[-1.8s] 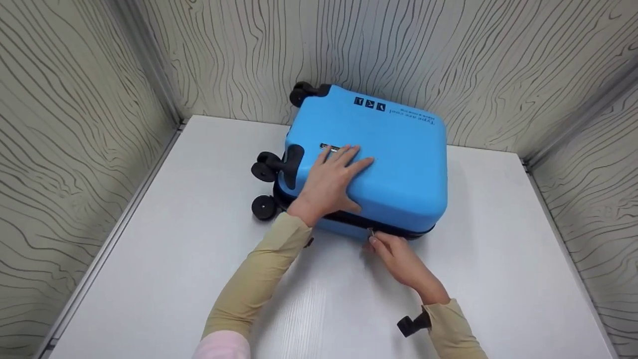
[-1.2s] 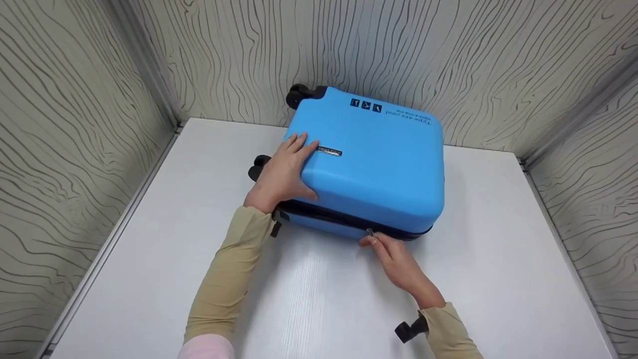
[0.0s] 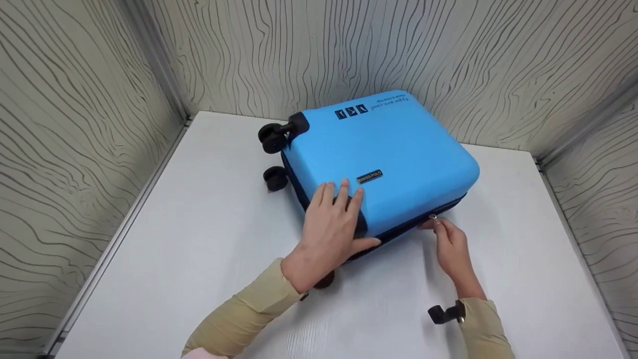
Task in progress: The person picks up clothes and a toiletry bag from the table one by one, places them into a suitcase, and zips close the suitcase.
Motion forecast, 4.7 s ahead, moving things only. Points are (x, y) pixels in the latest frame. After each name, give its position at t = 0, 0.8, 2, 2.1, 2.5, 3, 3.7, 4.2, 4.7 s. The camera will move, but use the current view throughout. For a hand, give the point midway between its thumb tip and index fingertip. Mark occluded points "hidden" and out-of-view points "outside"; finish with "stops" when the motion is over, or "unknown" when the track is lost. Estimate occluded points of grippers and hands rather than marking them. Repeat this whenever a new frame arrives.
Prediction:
blue hard-shell suitcase: (378, 173) (370, 181) (369, 178) (369, 178) (370, 180) (370, 178) (363, 163) stops
left hand: (377, 222) (369, 248) unknown
right hand: (436, 230) (450, 217) (442, 231) (440, 234) (437, 246) (444, 230) (437, 218) (437, 245) (421, 259)

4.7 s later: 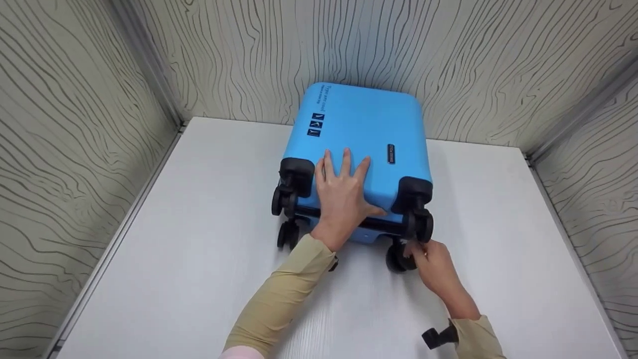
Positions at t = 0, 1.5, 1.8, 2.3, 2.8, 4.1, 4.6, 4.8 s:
blue hard-shell suitcase: (358, 163) (360, 164) (365, 166) (370, 175) (371, 178) (340, 171) (347, 169) (349, 166)
left hand: (386, 194) (380, 198) (362, 196) (344, 180) (342, 179) (375, 223) (392, 205) (395, 202)
right hand: (416, 255) (357, 244) (369, 252) (377, 264) (384, 260) (426, 202) (434, 201) (438, 205)

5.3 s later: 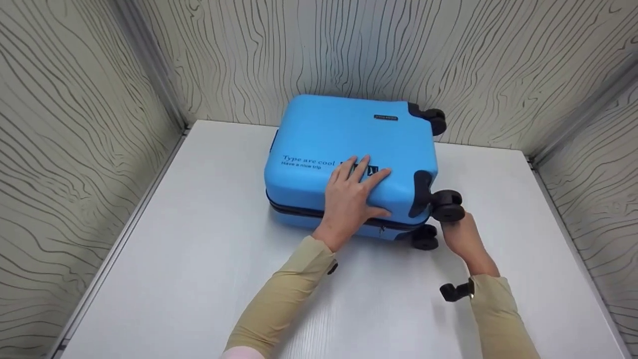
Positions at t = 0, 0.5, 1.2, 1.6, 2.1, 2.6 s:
right hand: (447, 219) (439, 235) (431, 242) (424, 246) (411, 249) (397, 247)

